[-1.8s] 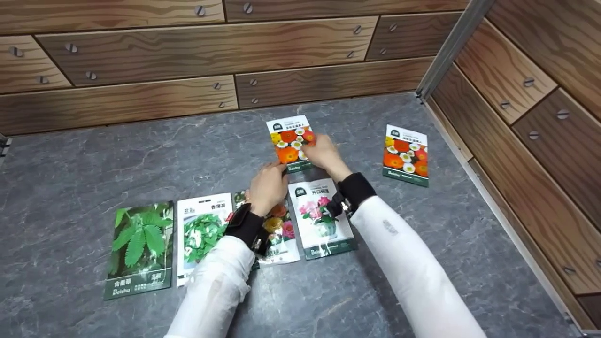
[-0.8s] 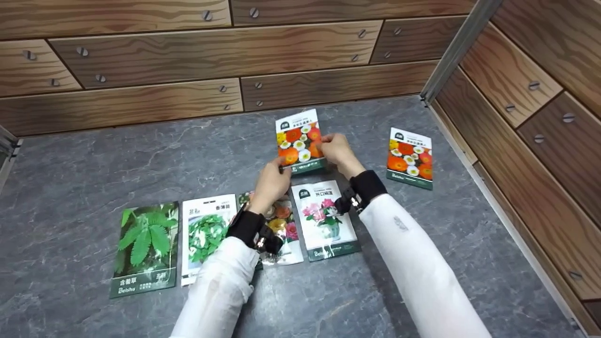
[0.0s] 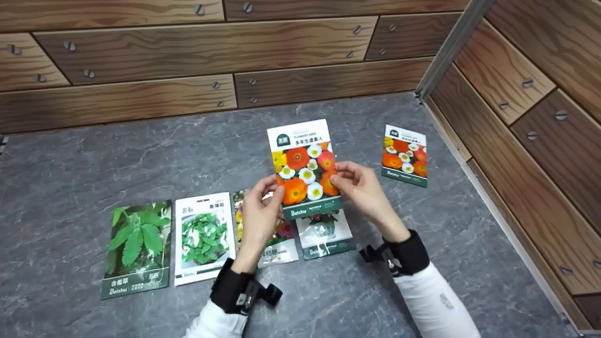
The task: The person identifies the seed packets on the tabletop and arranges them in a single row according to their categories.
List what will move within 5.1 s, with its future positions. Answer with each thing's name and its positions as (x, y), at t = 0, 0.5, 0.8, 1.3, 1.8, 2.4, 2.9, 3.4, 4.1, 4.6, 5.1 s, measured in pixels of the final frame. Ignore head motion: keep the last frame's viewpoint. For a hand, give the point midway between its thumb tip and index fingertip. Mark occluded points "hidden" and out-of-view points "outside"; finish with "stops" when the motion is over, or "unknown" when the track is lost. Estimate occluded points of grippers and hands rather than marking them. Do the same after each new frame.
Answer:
orange and white poppy seed packet: (305, 169) (317, 177) (321, 178) (332, 184) (359, 186) (373, 199) (371, 203) (368, 207) stops
left hand: (292, 187) (302, 195) (308, 200) (323, 209) (352, 209) (371, 227) (369, 229) (367, 232) (367, 233) (374, 224) (352, 207)
right hand: (339, 180) (347, 179) (352, 178) (361, 180) (386, 183) (395, 194) (391, 198) (387, 206) (387, 207) (389, 201) (388, 196)

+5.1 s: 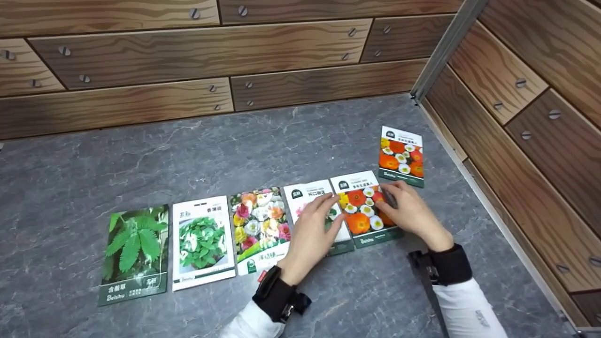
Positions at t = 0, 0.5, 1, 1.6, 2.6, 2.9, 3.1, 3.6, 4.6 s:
orange and white poppy seed packet: (401, 156) (401, 156) (403, 154) (408, 142) (350, 165) (357, 168) (366, 172) (392, 182) (414, 193)
left hand: (350, 209) (334, 197) (329, 195) (327, 187) (335, 173) (343, 177) (352, 180) (377, 189) (409, 228)
right hand: (385, 197) (408, 170) (410, 174) (429, 148) (375, 173) (384, 171) (393, 170) (415, 175) (435, 188)

